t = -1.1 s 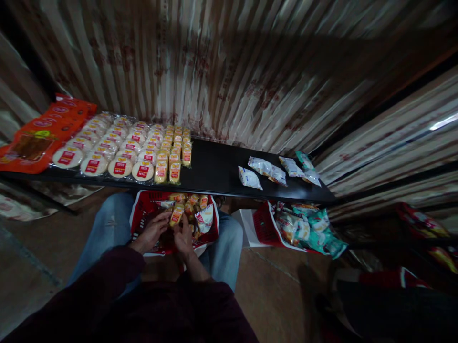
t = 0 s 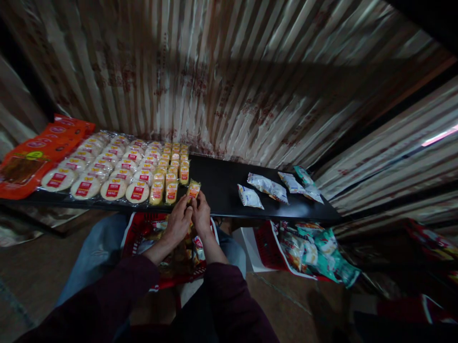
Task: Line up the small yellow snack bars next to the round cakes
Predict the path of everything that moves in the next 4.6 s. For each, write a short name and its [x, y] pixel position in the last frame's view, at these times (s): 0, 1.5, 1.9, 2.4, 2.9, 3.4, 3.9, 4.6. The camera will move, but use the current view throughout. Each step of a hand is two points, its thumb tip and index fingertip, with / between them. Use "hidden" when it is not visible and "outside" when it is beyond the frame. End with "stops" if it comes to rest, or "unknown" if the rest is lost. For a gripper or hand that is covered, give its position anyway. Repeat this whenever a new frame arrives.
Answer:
small yellow snack bar: [193, 191] [184, 181] [185, 181] [184, 181] stops
left hand: [191, 207]/[192, 196] [194, 200]/[192, 186] [195, 201]/[192, 187] unknown
right hand: [195, 199]/[196, 189] [192, 187]/[189, 184] [199, 172]/[194, 169] [196, 169]/[189, 166] [199, 177]/[193, 174] [192, 193]/[192, 188] [167, 255]/[161, 251] [160, 258]/[159, 241]

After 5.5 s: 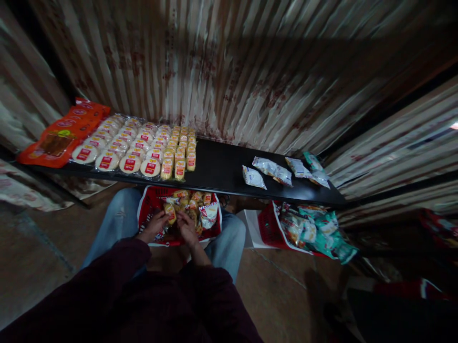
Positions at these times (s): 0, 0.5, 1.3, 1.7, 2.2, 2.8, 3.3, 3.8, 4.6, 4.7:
small yellow snack bar: [170, 212] [169, 221] [172, 214] [171, 214] [170, 212] [169, 213] [168, 213] [168, 214] [179, 214] [180, 214]
left hand: [174, 213]/[174, 213] [174, 221]/[175, 218] [173, 222]/[171, 216] [172, 221]/[169, 216] [173, 222]/[172, 217] [168, 218]/[169, 215] [168, 219]/[170, 215] unknown

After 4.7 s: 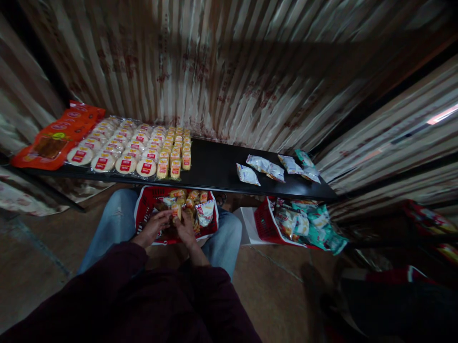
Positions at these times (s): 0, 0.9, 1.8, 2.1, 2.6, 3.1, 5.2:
small yellow snack bar: [177, 212] [191, 193] [191, 169] stops
left hand: [172, 217]/[173, 212] [182, 204]/[186, 194] [187, 184]/[192, 172] [187, 184]/[193, 171] [185, 187]/[193, 173] [183, 186]/[192, 173] [165, 205]/[166, 205]
right hand: [176, 218]/[177, 209] [192, 200]/[195, 191] [193, 174]/[195, 165] [193, 173]/[193, 165] [192, 172]/[192, 165] [191, 172]/[192, 164] [166, 217]/[167, 215]

